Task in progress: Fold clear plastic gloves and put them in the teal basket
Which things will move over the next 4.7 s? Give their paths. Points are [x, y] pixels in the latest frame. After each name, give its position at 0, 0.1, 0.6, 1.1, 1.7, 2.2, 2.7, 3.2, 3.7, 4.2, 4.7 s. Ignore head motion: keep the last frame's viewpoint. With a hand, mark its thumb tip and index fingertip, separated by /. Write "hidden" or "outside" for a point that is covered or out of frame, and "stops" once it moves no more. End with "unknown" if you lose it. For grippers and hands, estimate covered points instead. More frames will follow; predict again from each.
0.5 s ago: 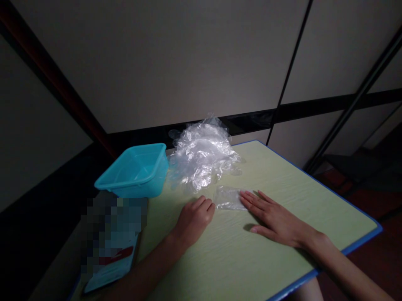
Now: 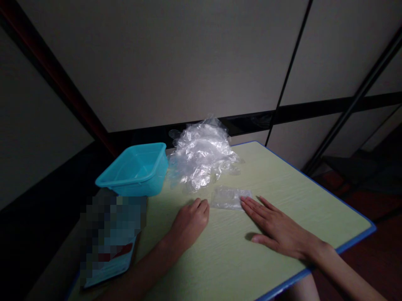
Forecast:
clear plastic glove: [231, 198] [231, 198] [238, 196] [237, 197] [232, 197] [232, 207] [229, 201] [229, 201] [232, 207] [235, 209] [236, 211]
left hand: [200, 212]/[208, 212] [199, 212]/[207, 211] [236, 205]/[237, 189] [243, 208]/[234, 188] [231, 207]/[222, 186] [219, 203]/[220, 181] [254, 249]/[255, 215] [256, 252]/[256, 217] [261, 275]/[264, 231] [256, 265]/[266, 231] [255, 267]/[265, 231]

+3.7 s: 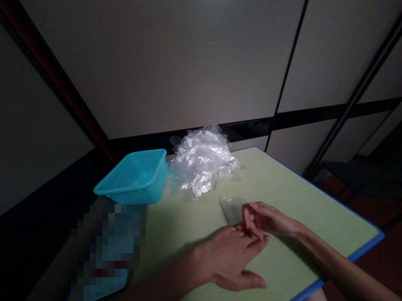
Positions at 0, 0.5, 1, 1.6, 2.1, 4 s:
clear plastic glove: [235, 214] [238, 216] [239, 218] [234, 212] [234, 199] [242, 215]
left hand: [268, 289]/[270, 240] [263, 277]/[271, 239] [262, 279]/[271, 239] [259, 258]/[268, 239] [258, 257]/[269, 240] [234, 243]/[241, 231]
right hand: [248, 202]/[246, 227] [223, 184]/[226, 207] [219, 213]/[211, 188] [212, 191]/[210, 168] [234, 220]/[219, 222] unknown

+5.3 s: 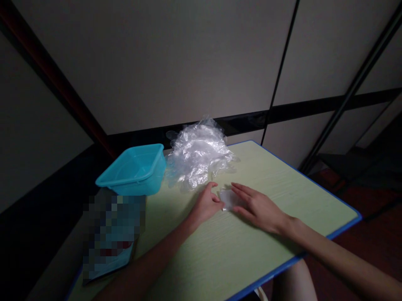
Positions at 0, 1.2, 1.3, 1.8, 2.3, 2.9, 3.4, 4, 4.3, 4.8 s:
clear plastic glove: [231, 200] [230, 201] [230, 200] [227, 198] [228, 187] [218, 193] [221, 199] [222, 198] [223, 202] [191, 158]
left hand: [222, 204]/[220, 186] [226, 226]/[226, 192] [225, 225]/[226, 192] [222, 197]/[221, 199] [207, 184]/[214, 190] [216, 192]/[217, 186] [215, 189]/[216, 192] [215, 192]/[215, 192] [213, 195]/[213, 194] [155, 176]/[153, 164]
right hand: [235, 207]/[230, 190] [244, 211]/[239, 208] [245, 209]/[240, 211] [234, 191]/[234, 191] [237, 193]/[236, 194] [231, 188]/[231, 177] [229, 191]/[233, 178] [227, 194]/[229, 180] [226, 198]/[226, 186] [199, 156]/[200, 149]

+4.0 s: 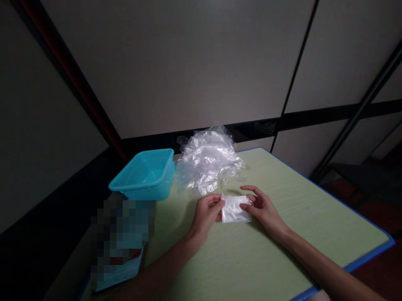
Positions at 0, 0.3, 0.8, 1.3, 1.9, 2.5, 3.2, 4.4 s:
clear plastic glove: [236, 209] [237, 213] [201, 162] [177, 144] [186, 165] [183, 176] [154, 171] [154, 171]
teal plastic basket: [146, 175] [146, 175] [140, 173] [144, 161] [183, 158] [187, 158] [174, 153] [154, 166]
left hand: [227, 201]/[226, 201] [225, 204]/[225, 203] [165, 181]/[164, 169] [158, 179]/[168, 170] [195, 190]/[205, 183] [200, 192]/[208, 185] [185, 182]/[196, 175] [168, 183]/[176, 171]
right hand: [240, 204]/[241, 188] [239, 208]/[238, 195] [211, 163]/[212, 155] [192, 149]/[192, 141] [195, 165]/[186, 161] [197, 172]/[185, 170] [194, 139]/[188, 138] [217, 166]/[221, 163]

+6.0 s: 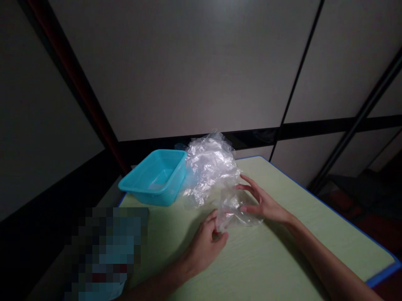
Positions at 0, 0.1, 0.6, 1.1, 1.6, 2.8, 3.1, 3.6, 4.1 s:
clear plastic glove: [237, 211] [240, 214] [243, 250] [253, 262] [251, 260] [254, 255] [253, 248] stops
left hand: [224, 232]/[233, 217] [224, 237]/[233, 218] [204, 233]/[220, 205] [246, 281]/[243, 242] outside/[248, 243] outside/[251, 248] [246, 295]/[250, 246] [244, 284]/[250, 245] [248, 296]/[251, 246]
right hand: [242, 207]/[240, 176] [244, 207]/[241, 181] [257, 285]/[251, 288] [273, 283]/[264, 283] [243, 204]/[246, 205] [235, 207]/[227, 194] [236, 192]/[238, 193] [235, 199]/[235, 186] [242, 191]/[236, 185]

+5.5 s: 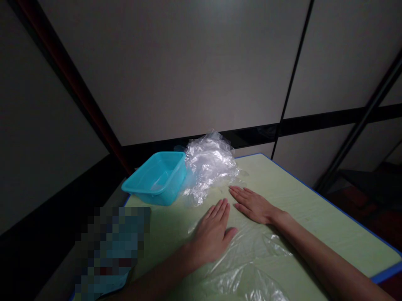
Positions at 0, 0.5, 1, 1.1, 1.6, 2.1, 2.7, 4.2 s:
clear plastic glove: [247, 249] [242, 250] [234, 243] [234, 244] [243, 253] [255, 273] [237, 240] [236, 248]
left hand: [235, 230]/[230, 206] [211, 241]/[208, 214] [233, 278]/[232, 238] [232, 281]/[230, 239] [230, 300]/[233, 245] outside unknown
right hand: [235, 206]/[228, 192] [240, 198]/[233, 186] [238, 268]/[230, 233] [241, 271]/[234, 234] outside/[255, 284] outside [233, 189]/[236, 193] [262, 228]/[266, 206]

